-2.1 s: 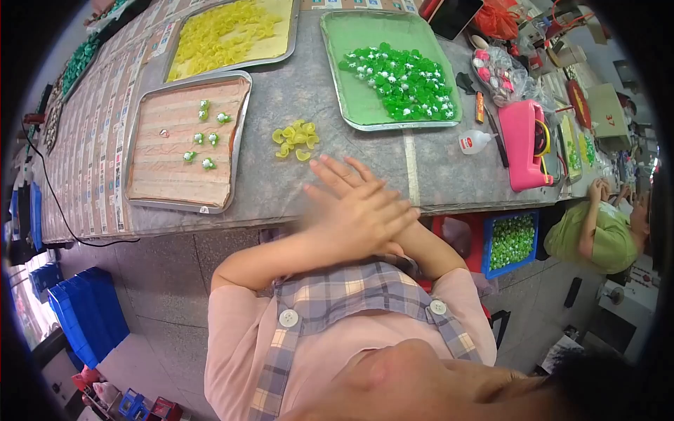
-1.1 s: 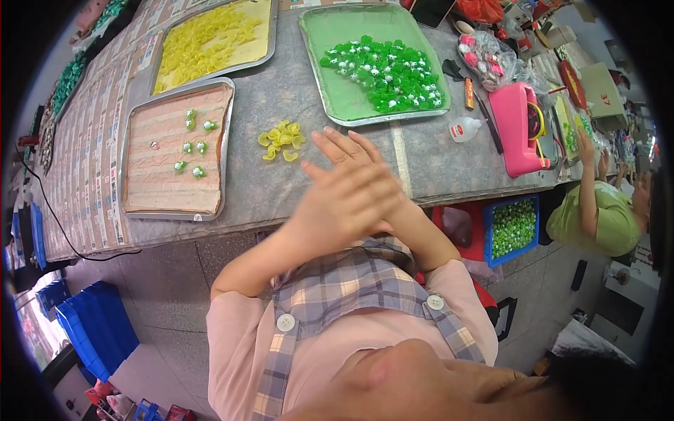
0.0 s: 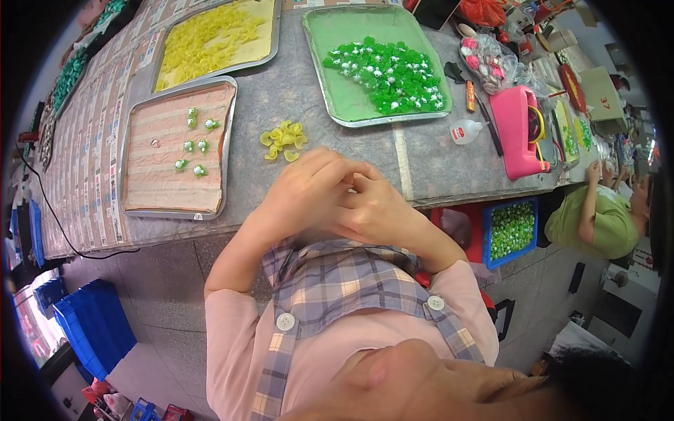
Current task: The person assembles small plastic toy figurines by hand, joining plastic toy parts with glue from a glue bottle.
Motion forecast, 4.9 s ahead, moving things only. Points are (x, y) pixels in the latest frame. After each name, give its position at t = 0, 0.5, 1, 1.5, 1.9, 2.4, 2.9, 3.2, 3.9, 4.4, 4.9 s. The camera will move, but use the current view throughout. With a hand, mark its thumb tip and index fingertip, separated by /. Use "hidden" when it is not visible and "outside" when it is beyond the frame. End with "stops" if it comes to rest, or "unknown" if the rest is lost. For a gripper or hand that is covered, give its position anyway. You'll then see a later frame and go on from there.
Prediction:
left hand: (343, 184)/(357, 170) (349, 191)/(367, 170) (352, 197)/(375, 175) (339, 186)/(351, 156) (343, 182)/(361, 153) (320, 172)/(318, 143) (346, 190)/(352, 179) (355, 194)/(359, 182) (355, 195)/(369, 182) (353, 197)/(368, 186) (354, 195)/(363, 174)

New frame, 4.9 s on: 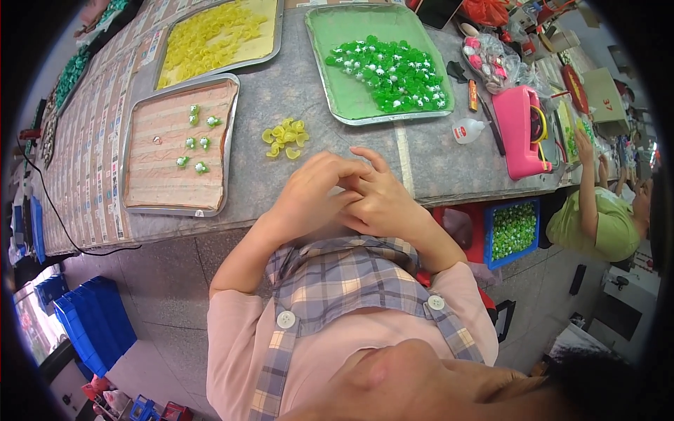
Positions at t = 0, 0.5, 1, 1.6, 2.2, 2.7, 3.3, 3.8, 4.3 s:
left hand: (355, 193)/(364, 172) (355, 195)/(369, 177) (355, 195)/(368, 172) (351, 194)/(361, 167) (315, 160)/(317, 139) (314, 150)/(316, 143) (351, 191)/(359, 180) (349, 194)/(362, 181) (345, 193)/(354, 177)
right hand: (338, 217)/(343, 203) (337, 212)/(346, 202) (338, 211)/(346, 203) (337, 213)/(343, 199) (339, 208)/(347, 197) (359, 189)/(361, 179) (344, 210)/(348, 204) (345, 206)/(349, 206) (343, 203)/(354, 202)

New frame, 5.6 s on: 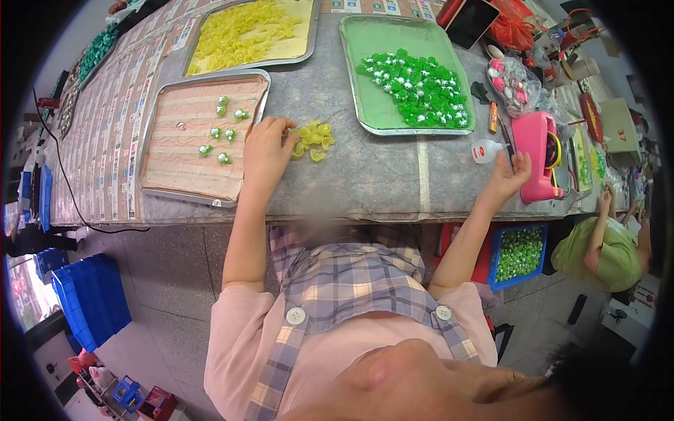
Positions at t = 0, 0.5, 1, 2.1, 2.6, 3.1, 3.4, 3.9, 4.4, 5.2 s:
small white glue bottle: (485, 152) (493, 153) (376, 180) (477, 157) (463, 156) (409, 171) (430, 172) (445, 176) (409, 163) (419, 175)
yellow plastic cap piece: (292, 134) (321, 133) hidden (408, 163) (407, 165) (370, 173) (356, 171) (350, 170) (381, 172) (366, 173)
left hand: (295, 135)/(291, 128) (309, 133)/(318, 125) (359, 162)/(361, 145) (374, 158)/(376, 145) (408, 172)/(411, 159) (363, 169)/(370, 160) (346, 174)/(354, 156) (345, 162)/(354, 146) (371, 181)/(379, 161) (365, 177)/(369, 162)
right hand: (505, 152)/(524, 155) (481, 146)/(491, 136) (361, 190)/(368, 162) (470, 156)/(477, 143) (452, 158)/(460, 141) (391, 183)/(394, 151) (419, 185)/(425, 158) (436, 192)/(456, 170) (416, 169)/(411, 156) (422, 188)/(418, 167)

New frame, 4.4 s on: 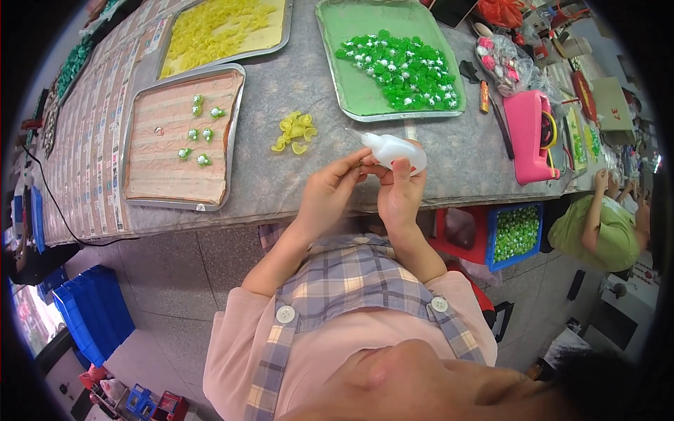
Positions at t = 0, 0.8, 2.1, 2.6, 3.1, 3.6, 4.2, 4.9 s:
small white glue bottle: (396, 154) (407, 167) (405, 181) (409, 181) (402, 184) (451, 163) (482, 138) (480, 135)
yellow plastic cap piece: (368, 161) (352, 164) (339, 162) (338, 159) (339, 157) (337, 155) stops
left hand: (358, 172)/(364, 150) (350, 169)/(354, 152) (326, 159)/(343, 148) (326, 160)/(338, 144) (330, 162)/(338, 143) (329, 159)/(337, 141) (328, 153)/(337, 137) (324, 158)/(333, 142)
right hand: (404, 158)/(398, 142) (412, 177)/(407, 154) (385, 188)/(412, 172) (390, 184)/(416, 171) (384, 186)/(409, 173) (443, 164)/(458, 157) (476, 131)/(495, 125) (387, 105)/(389, 95)

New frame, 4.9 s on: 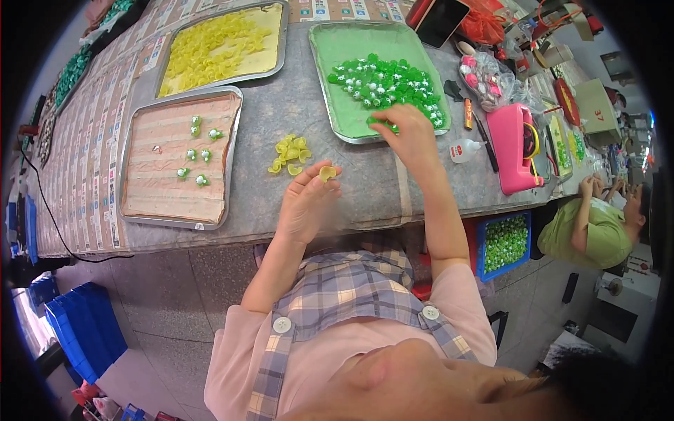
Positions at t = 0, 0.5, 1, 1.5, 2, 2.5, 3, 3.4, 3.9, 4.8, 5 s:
yellow plastic cap piece: (327, 173) (330, 173) (272, 155) (275, 159) (322, 170) (335, 179) (337, 187) (340, 199) (343, 200) stops
green and white toy figurine: (374, 121) (349, 174) (312, 156) (321, 160) (343, 179) (342, 182) (340, 187) (343, 200) (346, 201) (352, 199) (351, 196)
left hand: (319, 178)/(327, 162) (321, 177)/(329, 159) (262, 163)/(268, 145) (265, 166)/(271, 147) (312, 174)/(318, 156) (332, 186)/(331, 165) (338, 196)/(338, 174) (341, 209)/(341, 189) (342, 211)/(343, 193) (348, 207)/(347, 185) (348, 205)/(348, 184)
right hand: (377, 127)/(379, 117) (356, 176)/(351, 167) (351, 166)/(349, 159) (324, 163)/(323, 151) (352, 184)/(347, 169) (353, 187)/(352, 178) (350, 195)/(349, 184) (354, 207)/(352, 198) (355, 210)/(352, 202) (359, 198)/(357, 193) (359, 198)/(356, 191)

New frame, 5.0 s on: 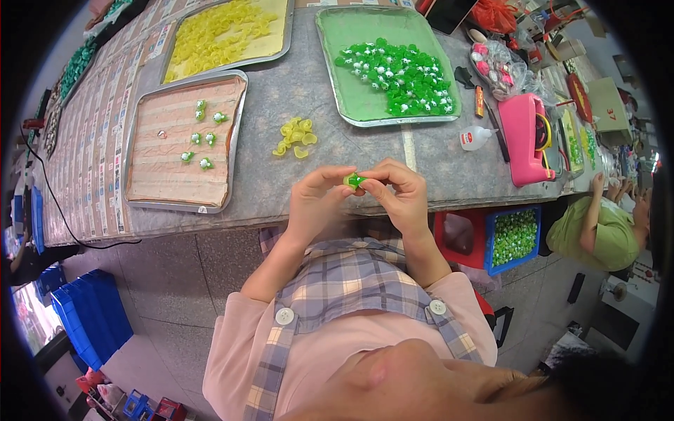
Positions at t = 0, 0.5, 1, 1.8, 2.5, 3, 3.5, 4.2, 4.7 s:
small white glue bottle: (475, 138) (475, 138) (475, 138) (475, 138) (475, 138) (475, 138) (475, 138) (432, 143) (360, 176)
yellow plastic cap piece: (350, 181) (350, 185) (351, 185) (353, 183) (220, 145) (210, 159) stops
green and white toy figurine: (355, 181) (357, 184) (358, 185) (358, 182) (226, 144) (212, 155) stops
yellow plastic cap piece: (300, 152) (300, 152) (300, 152) (300, 152) (300, 152) (307, 159) (333, 169) (333, 161) (334, 169)
left hand: (352, 191)/(353, 169) (352, 192)/(356, 173) (354, 194)/(355, 175) (351, 192)/(352, 174) (234, 151)/(228, 139) (277, 153)/(278, 142) (330, 171)/(337, 151) (327, 149)/(343, 148) (324, 152)/(336, 155)
right hand: (364, 183)/(361, 176) (363, 184)/(362, 178) (364, 185)/(365, 180) (362, 188)/(367, 178) (339, 166)/(340, 153) (319, 168)/(320, 161) (463, 145)/(476, 137) (421, 141)/(432, 124) (348, 187)/(355, 164)

